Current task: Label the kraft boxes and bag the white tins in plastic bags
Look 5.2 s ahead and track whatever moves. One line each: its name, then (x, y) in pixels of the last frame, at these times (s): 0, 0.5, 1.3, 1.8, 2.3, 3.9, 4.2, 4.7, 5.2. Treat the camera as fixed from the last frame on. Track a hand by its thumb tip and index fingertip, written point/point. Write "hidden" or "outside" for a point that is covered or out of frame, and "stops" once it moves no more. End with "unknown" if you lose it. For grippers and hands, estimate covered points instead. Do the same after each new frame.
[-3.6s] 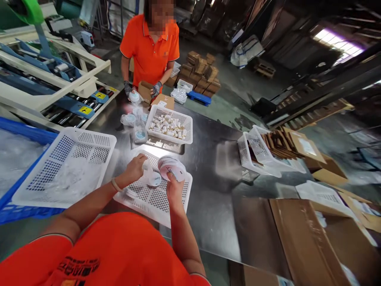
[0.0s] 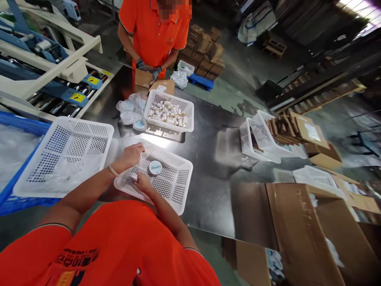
round white tin: (155, 168) (149, 169) (150, 150) (148, 148) (148, 122) hidden hidden hidden hidden
round white tin: (135, 177) (144, 172) (150, 156) (148, 154) (148, 129) hidden hidden hidden hidden
white perforated plastic basket: (155, 176) (155, 176) (155, 176) (155, 176) (155, 176) (244, 216) (247, 223) stops
stack of flat kraft boxes: (298, 130) (298, 130) (298, 130) (298, 130) (298, 130) (298, 130) (298, 130) (298, 130) (302, 136)
white plastic basket with flat cardboard: (251, 145) (251, 145) (251, 145) (251, 145) (251, 145) (251, 145) (251, 145) (251, 145) (252, 155)
left hand: (136, 153)/(144, 153) (136, 150)/(138, 149) (144, 158)/(151, 146) (145, 156)/(153, 145) (140, 135)/(149, 124) (174, 167)/(170, 158) (189, 174)/(184, 164) (187, 168)/(181, 159) (234, 149)/(227, 142)
right hand: (134, 180)/(138, 177) (148, 170)/(156, 164) (151, 157)/(153, 148) (152, 154)/(148, 146) (159, 148)/(160, 140) (274, 242)/(280, 247) (263, 181)/(266, 178) (246, 153)/(250, 149) (242, 154)/(240, 153)

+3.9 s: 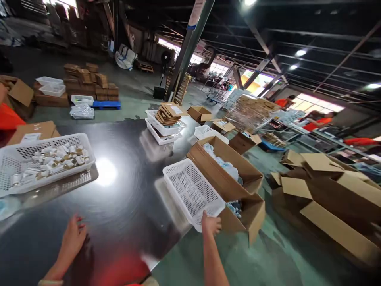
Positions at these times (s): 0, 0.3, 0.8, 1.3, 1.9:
white plastic basket of tins: (164, 124) (164, 124) (164, 124) (168, 128) (164, 141)
stack of flat kraft boxes: (170, 113) (170, 113) (170, 113) (173, 117) (169, 130)
white plastic basket with flat cardboard: (161, 136) (161, 136) (161, 136) (165, 143) hidden
left hand: (86, 223)/(81, 213) (115, 210)/(108, 202) (113, 204)/(104, 198) (141, 152)/(135, 150) (151, 146)/(147, 142)
right hand: (206, 202)/(211, 201) (176, 160)/(177, 156) (159, 146)/(160, 141) (156, 148)/(155, 149) (162, 165)/(160, 167)

